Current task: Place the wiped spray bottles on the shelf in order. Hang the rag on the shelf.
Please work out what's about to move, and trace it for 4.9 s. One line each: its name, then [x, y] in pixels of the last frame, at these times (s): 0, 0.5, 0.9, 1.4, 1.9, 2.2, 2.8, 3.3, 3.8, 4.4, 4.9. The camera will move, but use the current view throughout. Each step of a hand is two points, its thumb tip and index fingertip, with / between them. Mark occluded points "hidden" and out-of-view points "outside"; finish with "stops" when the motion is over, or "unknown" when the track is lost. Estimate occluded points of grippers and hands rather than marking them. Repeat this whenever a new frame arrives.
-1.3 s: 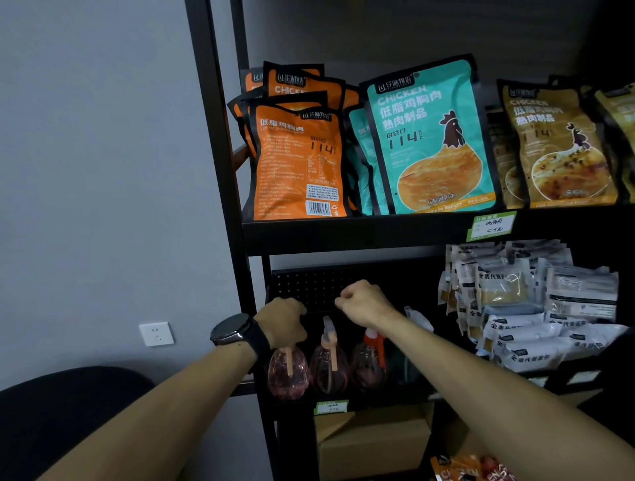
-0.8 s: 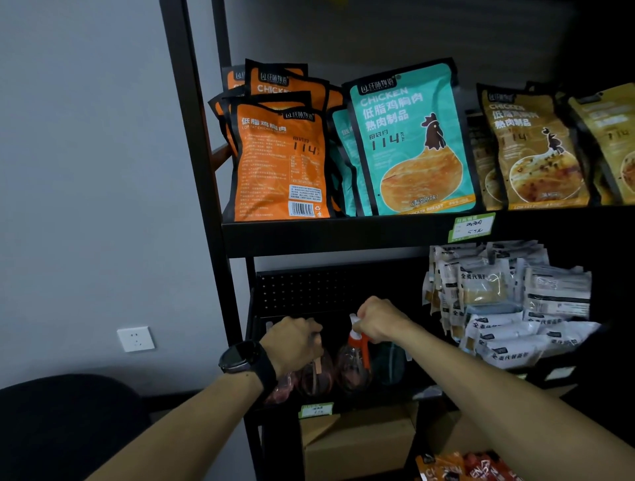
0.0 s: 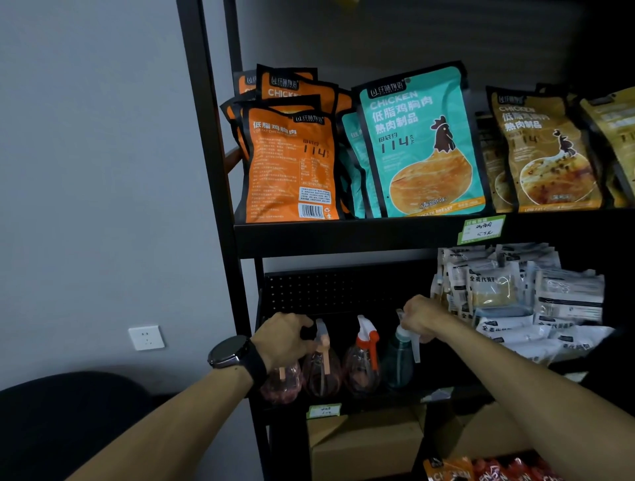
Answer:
left hand: [321, 338]/[313, 320] [320, 334]/[312, 310] [304, 329]/[298, 306] [206, 336]/[200, 309] outside outside outside outside outside outside outside
right hand: [407, 324]/[412, 326] [397, 305]/[402, 306] [350, 301]/[353, 286] [243, 314]/[249, 308] outside/[7, 378] outside outside outside outside outside outside

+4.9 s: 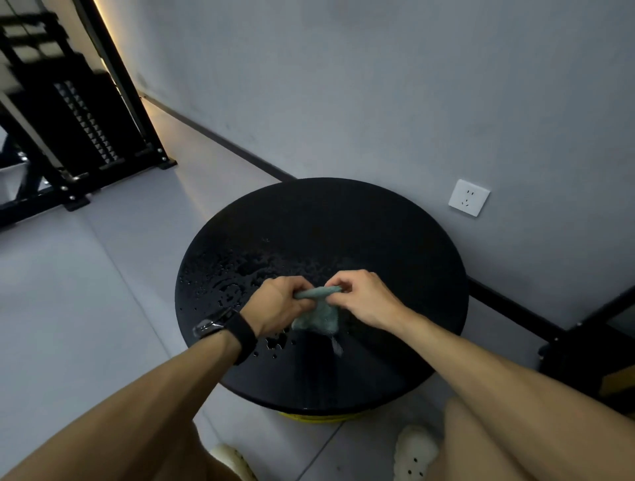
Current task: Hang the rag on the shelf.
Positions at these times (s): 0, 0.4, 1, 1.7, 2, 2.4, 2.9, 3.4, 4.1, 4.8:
green folded rag: [317, 310] [325, 253] [472, 150] hidden hidden hidden hidden hidden outside outside
left hand: [312, 301]/[314, 299] [309, 228]/[318, 223] [406, 98]/[415, 89] outside unknown
right hand: [326, 299]/[323, 296] [340, 226]/[333, 217] [474, 102]/[465, 97] outside unknown

